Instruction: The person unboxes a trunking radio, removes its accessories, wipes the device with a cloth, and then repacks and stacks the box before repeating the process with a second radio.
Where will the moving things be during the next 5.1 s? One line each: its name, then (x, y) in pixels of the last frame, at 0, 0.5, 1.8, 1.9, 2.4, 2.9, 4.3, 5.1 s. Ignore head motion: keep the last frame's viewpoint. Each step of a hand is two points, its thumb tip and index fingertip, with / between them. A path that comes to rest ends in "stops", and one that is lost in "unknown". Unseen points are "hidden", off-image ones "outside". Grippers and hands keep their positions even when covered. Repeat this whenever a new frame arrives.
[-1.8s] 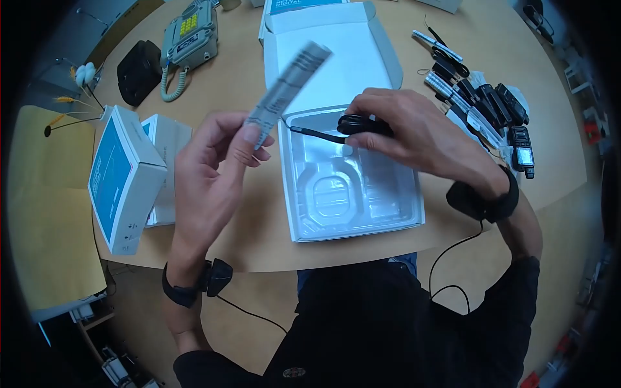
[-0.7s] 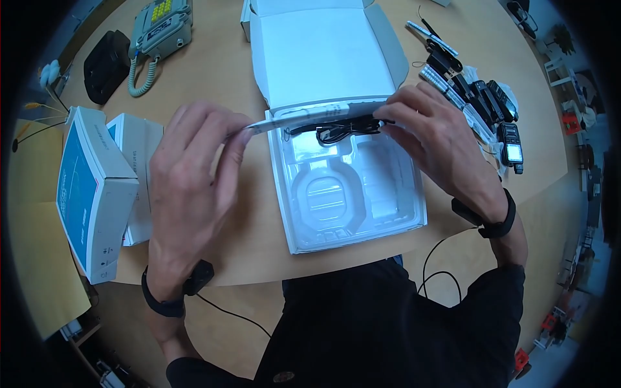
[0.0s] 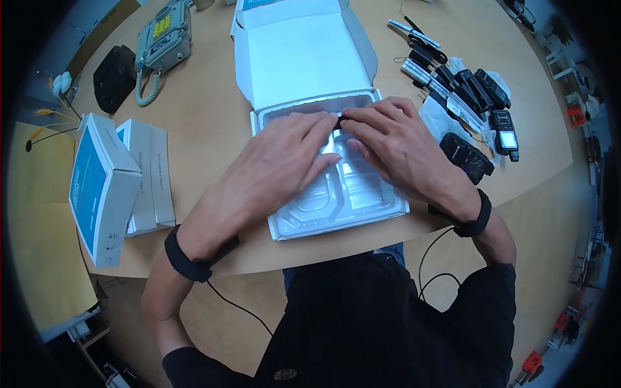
black USB power adapter: hidden hidden (315, 206) (313, 190) stops
left hand: (327, 161)/(335, 119) (265, 164)/(274, 132) (265, 166)/(276, 138) (267, 166)/(276, 138) (267, 166)/(272, 134) unknown
right hand: (360, 143)/(352, 125) (420, 187)/(419, 166) (333, 184)/(315, 154) (358, 157)/(346, 128) (412, 85)/(405, 69) (493, 112)/(489, 102) (491, 104)/(494, 80) (484, 95)/(485, 86)

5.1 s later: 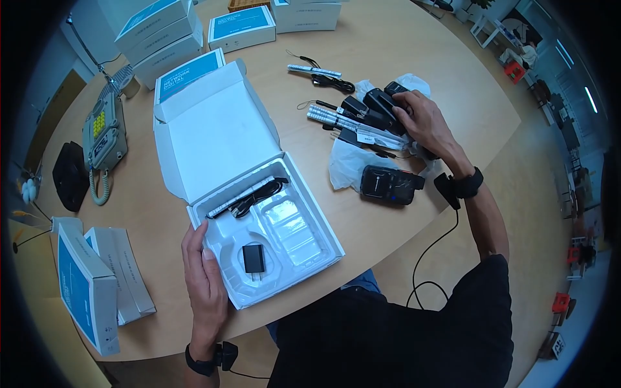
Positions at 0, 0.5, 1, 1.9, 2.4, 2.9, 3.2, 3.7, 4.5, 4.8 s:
black radio with display: (425, 149) (432, 136) (427, 132) stops
folded white paper strip: (379, 139) (379, 139) (379, 139) (379, 139) (379, 139) (417, 97) (385, 149) stops
right hand: (396, 110)/(396, 100) (431, 127)/(435, 113) (426, 148)/(430, 115) (420, 143)/(428, 114) (399, 143)/(397, 124) (427, 118)/(427, 108) (381, 122)/(379, 105) (375, 120)/(373, 110) (417, 84)/(420, 77) (407, 93)/(408, 76)

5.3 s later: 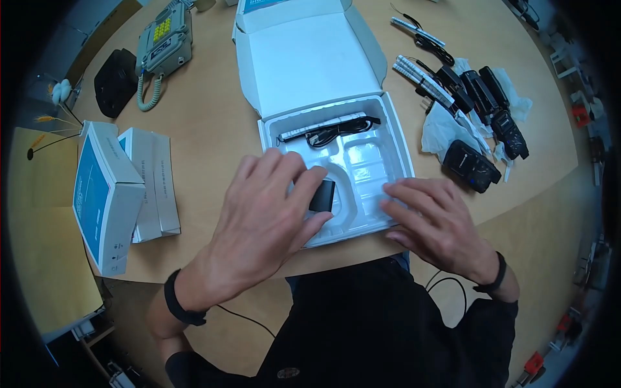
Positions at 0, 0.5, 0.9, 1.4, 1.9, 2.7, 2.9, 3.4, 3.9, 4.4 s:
black USB power adapter: (323, 196) (310, 198) stops
black radio with belt clip: (471, 166) (471, 166) (471, 166) (471, 166) (471, 166) (533, 192) (512, 247) (468, 265) (428, 286) (439, 299)
translucent white sleeve bag: (441, 134) (441, 134) (441, 134) (441, 134) (441, 134) (441, 134) (467, 154) (452, 213) (416, 242) (416, 248)
left hand: (311, 211)/(313, 171) (309, 213)/(304, 180) (307, 140)/(299, 131) (308, 141)/(300, 130) (313, 149)/(339, 132) (438, 127)/(442, 93) (452, 123)/(449, 91) (449, 272)/(484, 254) (403, 285)/(411, 268) (409, 286)/(413, 270)
right hand: (397, 227)/(394, 202) (372, 228)/(365, 219) (374, 226)/(366, 218) (373, 228)/(368, 220) (422, 239)/(436, 219) (543, 202)/(538, 168) (534, 258)/(516, 217) (469, 289)/(456, 229) (403, 306)/(428, 263) (401, 314)/(441, 276)

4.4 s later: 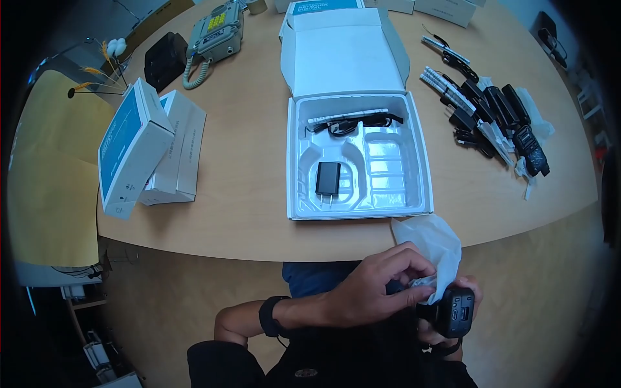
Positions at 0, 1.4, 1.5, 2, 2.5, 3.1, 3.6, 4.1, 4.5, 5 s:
black radio with belt clip: (451, 310) (483, 274) (483, 272) (476, 266) (474, 246) (466, 243) (466, 197) (424, 178) (431, 181) (433, 192)
translucent white sleeve bag: (432, 247) (480, 198) (475, 199) (457, 195) (438, 195) (430, 210) (421, 255) (393, 246) (397, 257) (387, 267)
left hand: (421, 286)/(427, 267) (477, 246)/(506, 239) (470, 247)/(501, 242) (451, 254)/(481, 249) (450, 268)/(471, 254) (437, 226)/(487, 190) (489, 174)/(479, 205) (390, 108)/(452, 162) (418, 106)/(461, 151) (423, 118)/(456, 174)
right hand: (407, 324)/(456, 282) (452, 288)/(514, 224) (452, 280)/(511, 225) (447, 271)/(497, 229) (446, 259)/(511, 196) (449, 259)/(483, 201) (504, 142)/(485, 159) (429, 243)/(446, 227) (441, 241)/(466, 227) (433, 258)/(441, 253)

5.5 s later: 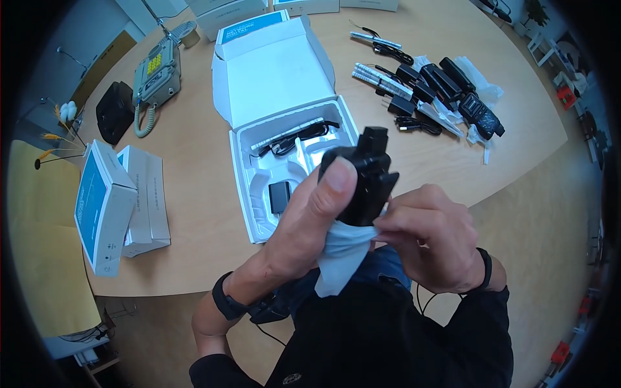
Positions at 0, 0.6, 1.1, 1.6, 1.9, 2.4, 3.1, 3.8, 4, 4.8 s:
black radio with belt clip: (359, 186) (363, 184) (380, 210) (319, 172) (323, 171) (262, 114) (242, 78) (249, 82) (261, 118) (300, 111)
translucent white sleeve bag: (343, 254) (335, 251) (351, 217) (306, 197) (307, 198) (250, 125) (239, 68) (247, 81) (260, 109) (299, 107)
left hand: (331, 159)/(381, 165) (324, 145)/(384, 172) (358, 235)/(362, 188) (360, 217)/(325, 141) (349, 219)/(317, 143) (313, 125)/(318, 109) (283, 153)/(326, 94) (297, 168)/(295, 89) (273, 182)/(317, 114) (328, 132)/(282, 71)
right hand: (373, 229)/(383, 223) (355, 228)/(356, 141) (380, 229)/(389, 164) (342, 234)/(357, 175) (320, 217)/(332, 186) (212, 81)/(248, 42) (217, 14)/outside (222, 44)/(244, 26) (217, 17)/(237, 19) (296, 95)/(295, 72)

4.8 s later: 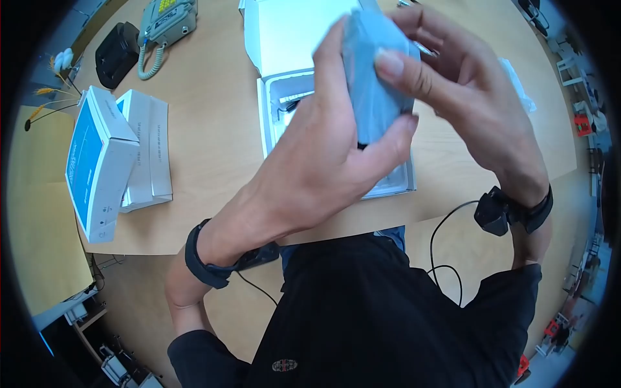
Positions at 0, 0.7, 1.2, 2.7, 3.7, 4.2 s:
white and blue radio box with tray: (337, 133) (337, 133) (337, 133) (356, 153) (347, 162) (330, 68)
black radio with belt clip: (376, 82) (378, 156) (381, 148) hidden hidden hidden
translucent white sleeve bag: (376, 78) (378, 154) (379, 142) hidden hidden hidden
left hand: (405, 116)/(358, 28) (366, 208)/(374, 155) (369, 198)/(386, 164) (280, 192)/(278, 118) (267, 200)/(238, 142) (212, 40)/(209, 33)
right hand: (386, 66)/(374, 34) (386, 138)/(366, 109) (391, 144)/(390, 120) (440, 169)/(421, 116) (426, 188)/(445, 117) (446, 36)/(455, 39)

